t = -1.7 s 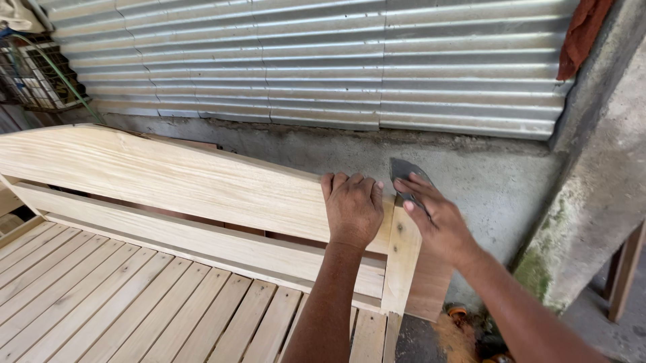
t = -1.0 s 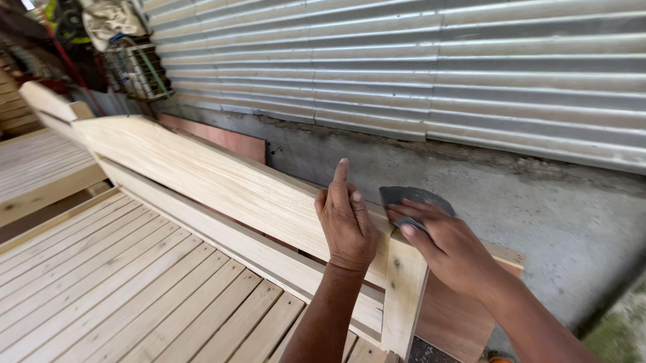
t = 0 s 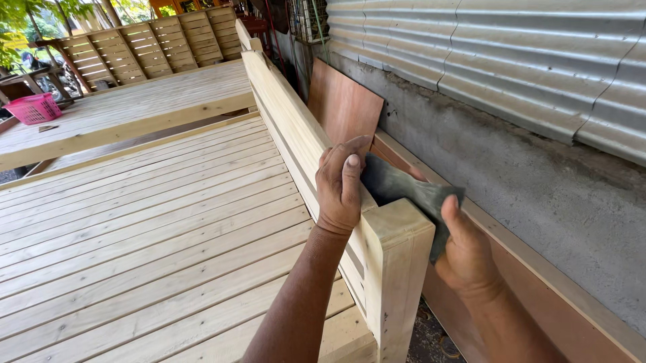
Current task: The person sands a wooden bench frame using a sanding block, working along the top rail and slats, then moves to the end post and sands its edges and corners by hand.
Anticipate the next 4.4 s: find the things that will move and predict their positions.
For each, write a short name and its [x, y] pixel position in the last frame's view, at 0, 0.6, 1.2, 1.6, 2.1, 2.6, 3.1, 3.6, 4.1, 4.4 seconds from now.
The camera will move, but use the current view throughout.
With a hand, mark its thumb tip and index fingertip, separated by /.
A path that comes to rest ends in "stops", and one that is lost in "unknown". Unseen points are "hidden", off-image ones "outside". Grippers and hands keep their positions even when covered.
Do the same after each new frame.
gray sandpaper sheet: [414, 194] [419, 204] [390, 258] [383, 244] [394, 266] [400, 263] [395, 272] [417, 237] [429, 220] [434, 222]
left hand: [353, 156]/[363, 138] [365, 187]/[334, 165] [324, 206]/[322, 192] [325, 204]/[323, 192] [337, 208]/[331, 192] [386, 212]/[364, 192] [402, 209]/[375, 190] [408, 206]/[382, 186] [406, 207]/[405, 207] [420, 208]/[415, 212]
right hand: [451, 215]/[419, 201] [420, 211]/[394, 200] [376, 231]/[359, 234] [378, 227]/[360, 234] [391, 245]/[367, 252] [389, 232]/[363, 240] [392, 252]/[365, 259] [432, 214]/[378, 218] [432, 210]/[411, 213] [452, 194]/[412, 205]

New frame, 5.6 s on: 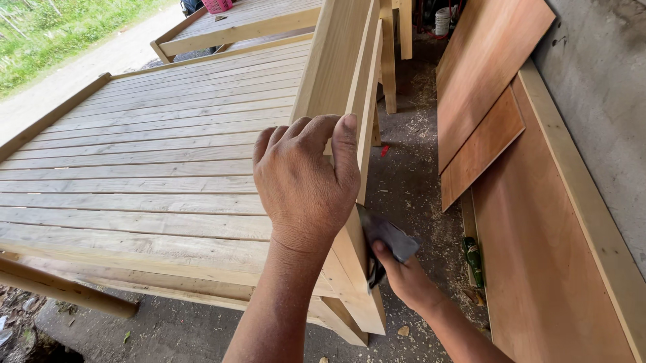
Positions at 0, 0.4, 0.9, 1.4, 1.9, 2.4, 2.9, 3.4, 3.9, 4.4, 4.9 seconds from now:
gray sandpaper sheet: [388, 242] [390, 202] [381, 210] [394, 226] [408, 275] [392, 295] [390, 296] [391, 290] [400, 293] [404, 261] [431, 252]
left hand: [344, 113]/[339, 129] [353, 158]/[348, 144] [343, 222]/[317, 166] [356, 208]/[347, 154] [387, 234]/[387, 197] [368, 262]/[362, 229] [368, 271]/[365, 245] [370, 267]/[366, 239] [383, 278]/[372, 237] [364, 305]/[357, 266] [401, 330]/[395, 288]
right hand: [374, 231]/[363, 214] [362, 220]/[356, 206] [370, 208]/[352, 197] [373, 231]/[363, 217] [385, 263]/[375, 255] [381, 287]/[372, 283] [384, 294]/[372, 291] [382, 291]/[370, 284] [380, 291]/[373, 269] [401, 276]/[390, 263] [442, 264]/[416, 258]

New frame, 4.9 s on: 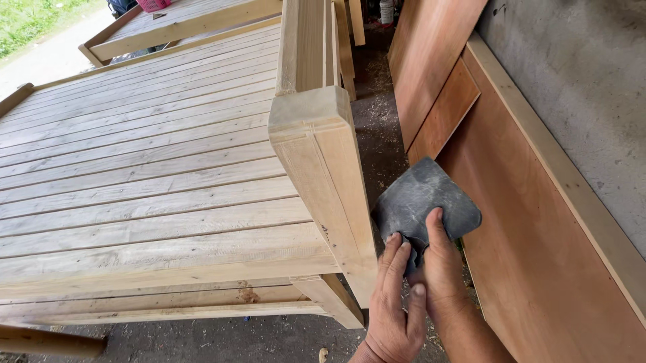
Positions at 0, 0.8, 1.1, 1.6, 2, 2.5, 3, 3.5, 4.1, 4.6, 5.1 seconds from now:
gray sandpaper sheet: [424, 205] [389, 251] [385, 176] [391, 138] [376, 106] [383, 105] [390, 133] [370, 106] [380, 99] [395, 225] [391, 247]
left hand: [411, 279]/[398, 240] [346, 254]/[322, 218] [339, 259]/[316, 219] [340, 254]/[316, 213] [341, 245]/[315, 204] [346, 192]/[312, 154] [348, 180]/[321, 146] [348, 180]/[322, 146] [346, 180]/[320, 147] [341, 202]/[325, 165] [323, 248]/[303, 208]
right hand: [437, 212]/[409, 215] [373, 248]/[366, 232] [371, 204]/[365, 192] [368, 171]/[368, 180] [370, 152]/[368, 141] [377, 143]/[371, 124] [372, 146]/[366, 126] [360, 118]/[352, 100] [374, 124]/[361, 106] [382, 224]/[375, 211] [377, 242]/[368, 228]

